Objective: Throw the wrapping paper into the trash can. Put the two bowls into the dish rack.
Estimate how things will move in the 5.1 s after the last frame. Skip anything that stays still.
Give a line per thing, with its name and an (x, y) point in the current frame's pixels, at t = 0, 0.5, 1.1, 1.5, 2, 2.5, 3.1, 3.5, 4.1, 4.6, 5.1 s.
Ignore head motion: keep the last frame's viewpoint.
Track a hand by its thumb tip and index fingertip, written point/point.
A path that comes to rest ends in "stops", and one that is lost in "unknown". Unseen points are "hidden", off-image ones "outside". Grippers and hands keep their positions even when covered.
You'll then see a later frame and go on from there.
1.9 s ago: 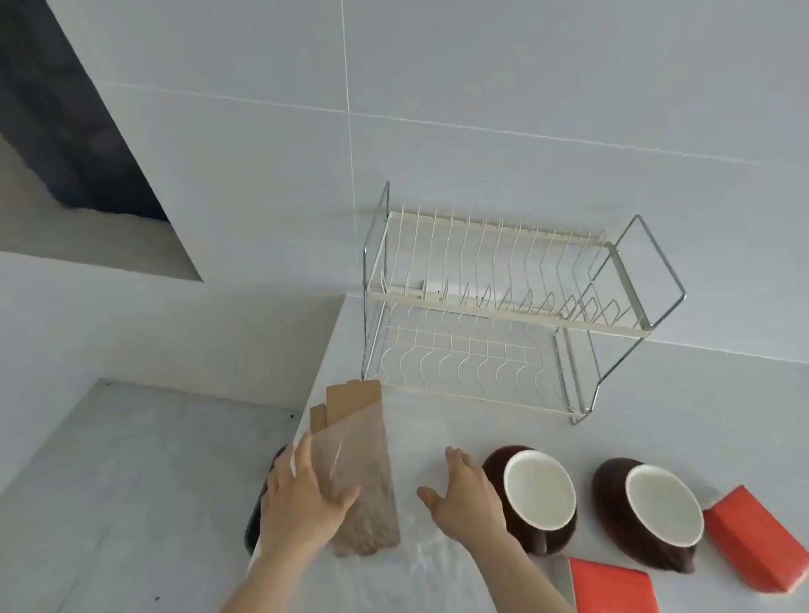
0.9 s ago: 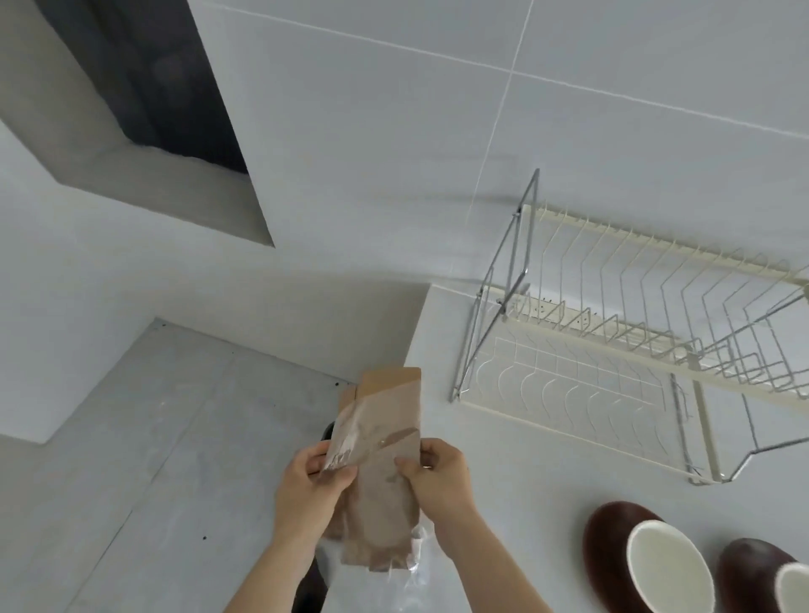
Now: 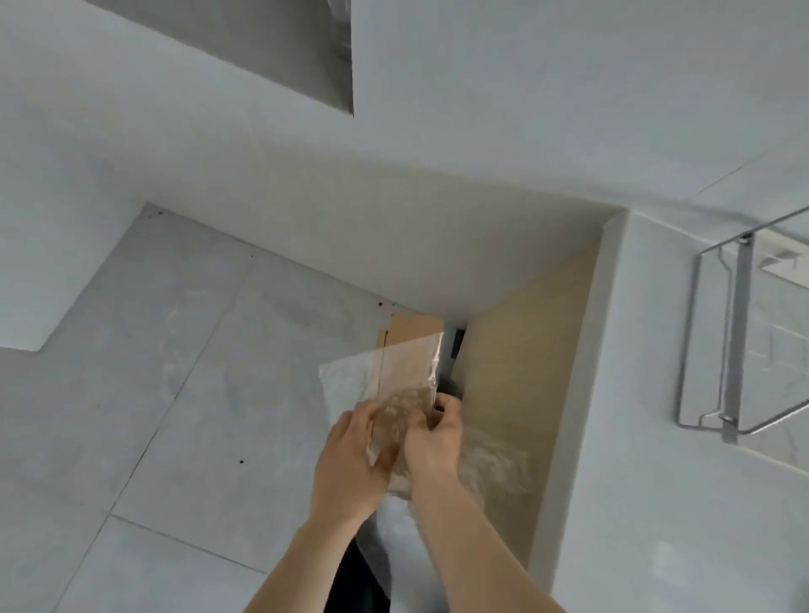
brown paper and clear plastic wrapping: (404, 402) (429, 430) (401, 433) (401, 433) (401, 433) hidden hidden hidden hidden hidden hidden
left hand: (398, 442)/(387, 408) (423, 446)/(423, 434) (380, 425)/(382, 415) (372, 413)/(371, 389) (501, 413)/(497, 340) outside outside outside outside outside outside
right hand: (420, 417)/(423, 400) (421, 435)/(424, 428) (423, 416)/(432, 403) (420, 419)/(438, 388) (621, 486)/(620, 415) outside outside outside outside outside outside

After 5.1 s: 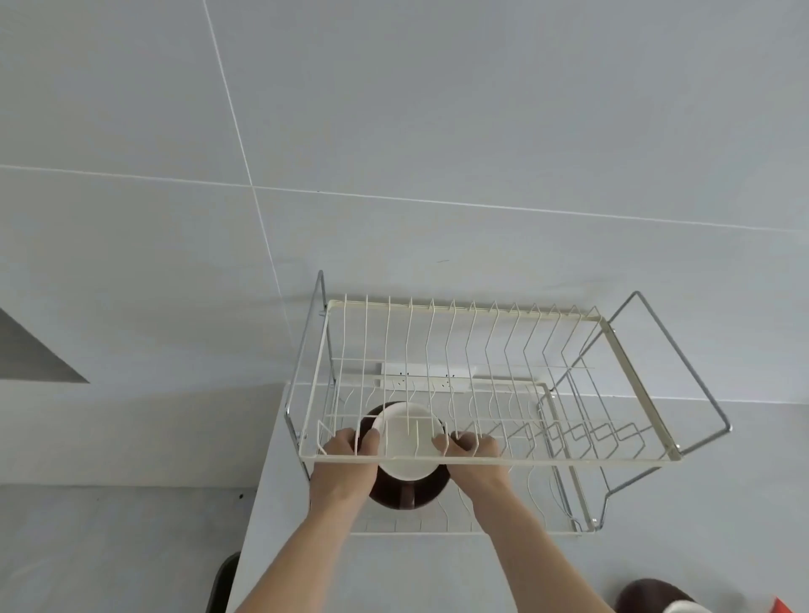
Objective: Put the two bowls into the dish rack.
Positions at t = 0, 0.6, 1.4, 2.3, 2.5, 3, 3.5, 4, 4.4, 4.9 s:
brown and white bowl with saucer: (406, 450) (392, 428) stops
brown and white bowl with saucer: (661, 600) (661, 600) (661, 600) (661, 600) (661, 600) outside outside (637, 603) (559, 544) (515, 475)
left hand: (372, 430)/(366, 444) (355, 409)/(353, 428) (397, 474)/(368, 445) outside/(605, 581) outside/(638, 592) outside outside outside (550, 558)/(535, 576) (491, 472)/(494, 487)
right hand: (437, 443)/(455, 458) (426, 421)/(432, 443) (467, 489)/(488, 464) outside/(747, 608) outside outside outside outside (628, 559)/(632, 588) (559, 476)/(570, 504)

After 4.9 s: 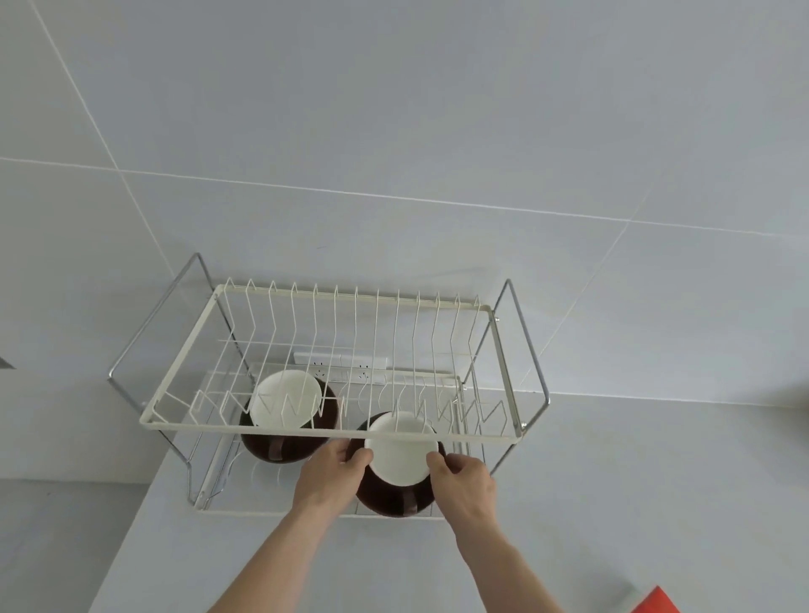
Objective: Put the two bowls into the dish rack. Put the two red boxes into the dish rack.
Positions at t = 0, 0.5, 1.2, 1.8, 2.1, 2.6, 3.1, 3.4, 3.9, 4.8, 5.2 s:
brown and white bowl with saucer: (399, 459) (404, 428) (405, 418) stops
red box: outside outside outside outside outside outside outside outside outside (289, 311) (286, 343)
left hand: (365, 453)/(364, 467) (375, 424)/(373, 434) (380, 411)/(367, 428) (379, 438)/(364, 409) (377, 499)/(365, 443) outside/(391, 558) outside outside outside (241, 283)/(235, 283) (249, 333)/(244, 323)
right hand: (436, 459)/(440, 485) (433, 425)/(433, 446) (436, 413)/(433, 433) (426, 451)/(437, 431) (426, 509)/(439, 458) outside/(501, 586) outside outside outside (325, 286)/(324, 303) (317, 334)/(328, 341)

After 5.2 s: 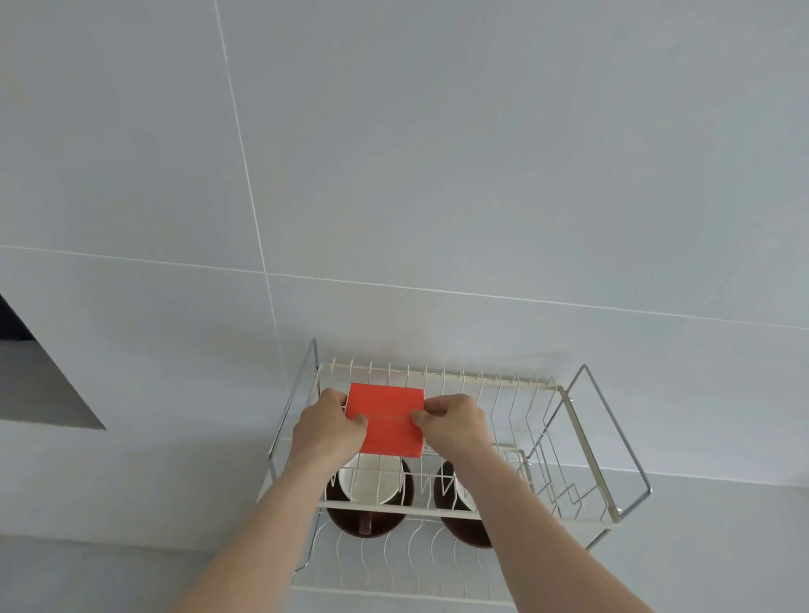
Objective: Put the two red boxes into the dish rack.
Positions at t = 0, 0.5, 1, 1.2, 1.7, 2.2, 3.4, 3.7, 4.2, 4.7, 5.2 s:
red box: outside outside outside outside outside outside outside (781, 583) (693, 381) (522, 389) (497, 428)
left hand: (359, 412)/(350, 401) (362, 408)/(346, 399) (400, 422)/(379, 382) (444, 460)/(426, 408) (667, 588)/(638, 513) outside outside (789, 603)/(754, 559) (704, 398)/(668, 366) (518, 400)/(492, 377) (487, 435)/(464, 416)
right hand: (419, 414)/(425, 420) (418, 410)/(422, 413) (471, 432)/(483, 414) (523, 465)/(533, 431) (777, 580)/(765, 535) outside outside outside (776, 382)/(759, 385) (571, 381)/(567, 396) (534, 419)/(539, 415)

